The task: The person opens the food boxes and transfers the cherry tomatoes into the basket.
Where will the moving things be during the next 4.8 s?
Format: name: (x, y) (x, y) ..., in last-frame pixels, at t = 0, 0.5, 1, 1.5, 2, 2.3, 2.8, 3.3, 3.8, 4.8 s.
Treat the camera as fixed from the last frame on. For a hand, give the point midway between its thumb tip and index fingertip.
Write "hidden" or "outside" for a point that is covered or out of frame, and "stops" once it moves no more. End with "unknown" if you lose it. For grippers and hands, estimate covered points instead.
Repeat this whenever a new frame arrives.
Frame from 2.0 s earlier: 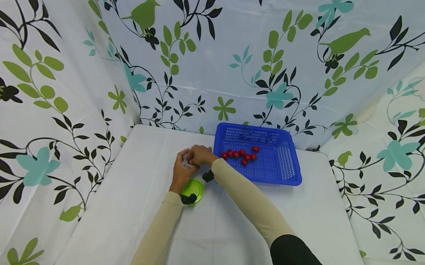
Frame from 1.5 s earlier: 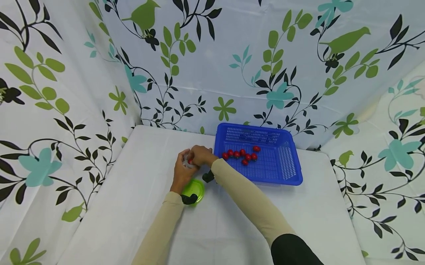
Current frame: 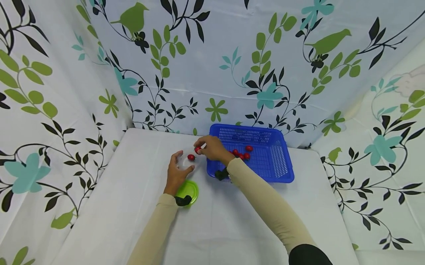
red cherry tomato: (198, 149) (206, 146) (217, 145) (228, 147) (239, 148) (245, 149) (250, 151) (252, 152) (252, 154) (254, 156)
right hand: (193, 149) (201, 145) (212, 144) (223, 146) (234, 147) (240, 147) (245, 149) (248, 151) (249, 153) (250, 156)

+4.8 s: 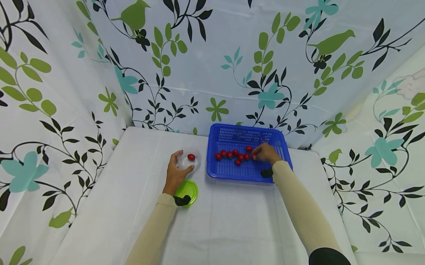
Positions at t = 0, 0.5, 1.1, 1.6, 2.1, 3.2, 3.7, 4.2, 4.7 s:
red cherry tomato: (191, 157) (191, 157) (191, 157) (191, 157) (191, 157) hidden hidden hidden (183, 162)
right hand: (250, 156) (252, 152) (232, 143) (209, 144) (192, 148) (183, 155) (181, 156) (180, 161) (179, 161)

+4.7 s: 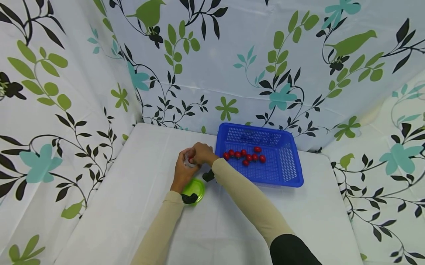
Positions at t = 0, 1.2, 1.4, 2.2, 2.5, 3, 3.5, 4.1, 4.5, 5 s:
red cherry tomato: (191, 160) (202, 148) (209, 147) (232, 148) (242, 149) (256, 152) (267, 155) (268, 158) (266, 159) (267, 161)
right hand: (187, 159) (198, 148) (204, 147) (229, 148) (238, 149) (253, 152) (262, 154) stops

